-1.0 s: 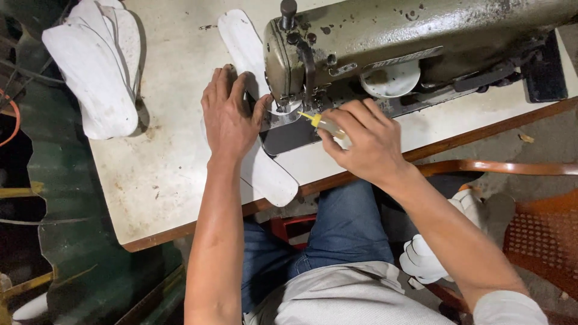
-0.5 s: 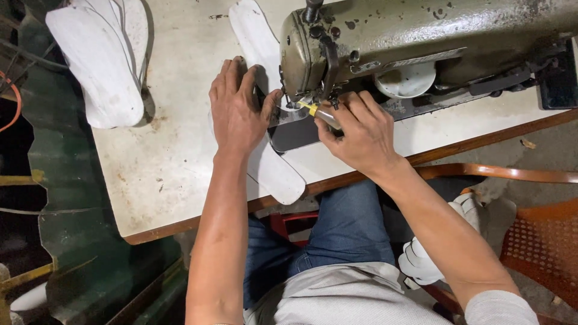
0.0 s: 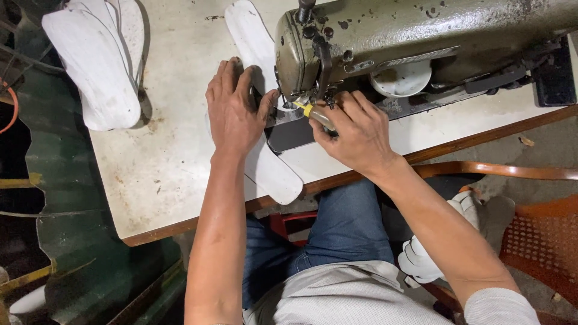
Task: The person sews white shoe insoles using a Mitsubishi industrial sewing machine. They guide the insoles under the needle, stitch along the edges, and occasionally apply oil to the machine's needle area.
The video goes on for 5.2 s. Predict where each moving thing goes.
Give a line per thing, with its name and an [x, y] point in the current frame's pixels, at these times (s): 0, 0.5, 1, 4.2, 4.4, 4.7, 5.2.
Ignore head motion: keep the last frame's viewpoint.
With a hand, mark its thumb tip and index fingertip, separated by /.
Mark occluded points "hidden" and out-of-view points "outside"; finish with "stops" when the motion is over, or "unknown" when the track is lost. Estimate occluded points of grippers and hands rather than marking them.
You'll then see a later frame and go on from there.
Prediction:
small clear oil bottle with yellow nozzle: [321, 116] [321, 117] [337, 130] hidden hidden [449, 123] [407, 106]
left hand: [274, 89]/[253, 68] [274, 89]/[253, 69] [275, 90]/[253, 69] [264, 99]/[251, 73] stops
right hand: [312, 117]/[321, 108] [313, 115]/[320, 107] [324, 128]/[331, 116] unknown

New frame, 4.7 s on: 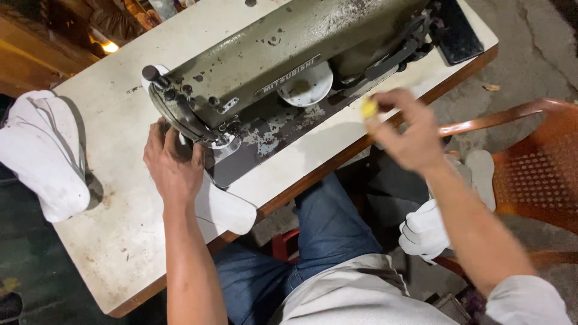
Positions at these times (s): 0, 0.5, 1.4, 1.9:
small clear oil bottle with yellow nozzle: [370, 110] [327, 108] [305, 83] [305, 83]
left hand: [198, 143]/[179, 126] [201, 143]/[180, 126] [200, 141]/[190, 130] [199, 143]/[191, 139]
right hand: [371, 117]/[376, 101] [328, 113]/[337, 95] [434, 145]/[434, 140] [466, 258]/[481, 267]

